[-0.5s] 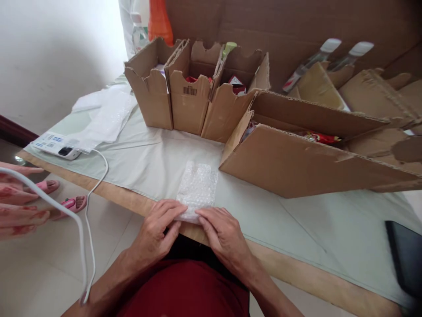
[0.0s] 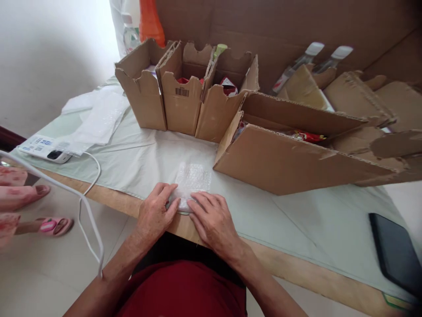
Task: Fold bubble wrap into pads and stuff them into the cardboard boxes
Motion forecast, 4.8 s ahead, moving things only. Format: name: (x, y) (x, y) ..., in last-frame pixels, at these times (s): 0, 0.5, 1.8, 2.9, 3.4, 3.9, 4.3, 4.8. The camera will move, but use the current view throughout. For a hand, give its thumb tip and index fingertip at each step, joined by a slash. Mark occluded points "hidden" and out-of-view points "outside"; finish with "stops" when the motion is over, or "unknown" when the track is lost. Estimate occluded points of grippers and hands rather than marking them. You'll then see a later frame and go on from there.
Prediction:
clear bubble wrap sheet: (192, 187) (192, 195) (235, 229) (371, 120) (357, 154) (345, 182) (339, 197) hidden
cardboard box with rice cracker bag: (303, 150) (303, 150) (303, 150) (299, 157) (297, 154) (283, 156) (285, 172) outside
left hand: (175, 196)/(178, 186) (181, 193)/(183, 190) (224, 227)/(229, 218) (244, 166)/(262, 163) (249, 165)/(266, 161) (250, 161)/(230, 130) (245, 185)/(227, 164) (330, 204)/(284, 147)
right hand: (194, 212)/(186, 204) (204, 199)/(198, 192) (251, 229)/(243, 219) outside/(392, 111) (308, 173)/(300, 176) (348, 194)/(358, 176) (330, 209)/(318, 203) outside

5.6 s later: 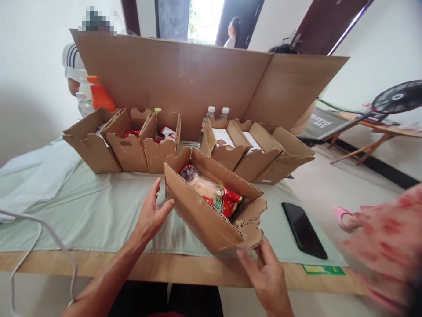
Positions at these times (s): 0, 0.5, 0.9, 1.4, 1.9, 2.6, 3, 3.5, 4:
cardboard box with rice cracker bag: (211, 201) (211, 182) (203, 174) (196, 148) (192, 133) stops
cardboard box with dark red pouch: (162, 141) (162, 141) (162, 141) (162, 141) (162, 141) (203, 202) (209, 194) (220, 166) (185, 166)
left hand: (173, 201)/(163, 181) (196, 215)/(185, 188) (188, 204)/(180, 187) (179, 199)/(171, 188) (178, 200)/(171, 189) (141, 211)/(128, 192) (169, 212)/(164, 197) (181, 209)/(172, 186) (124, 223)/(129, 206)
right hand: (236, 245)/(243, 225) (214, 213)/(217, 205) (208, 203)/(210, 204) (189, 176)/(186, 170) (175, 153)/(173, 138) (254, 209)/(257, 190) (226, 225)/(226, 219) (223, 199)/(227, 202) unknown

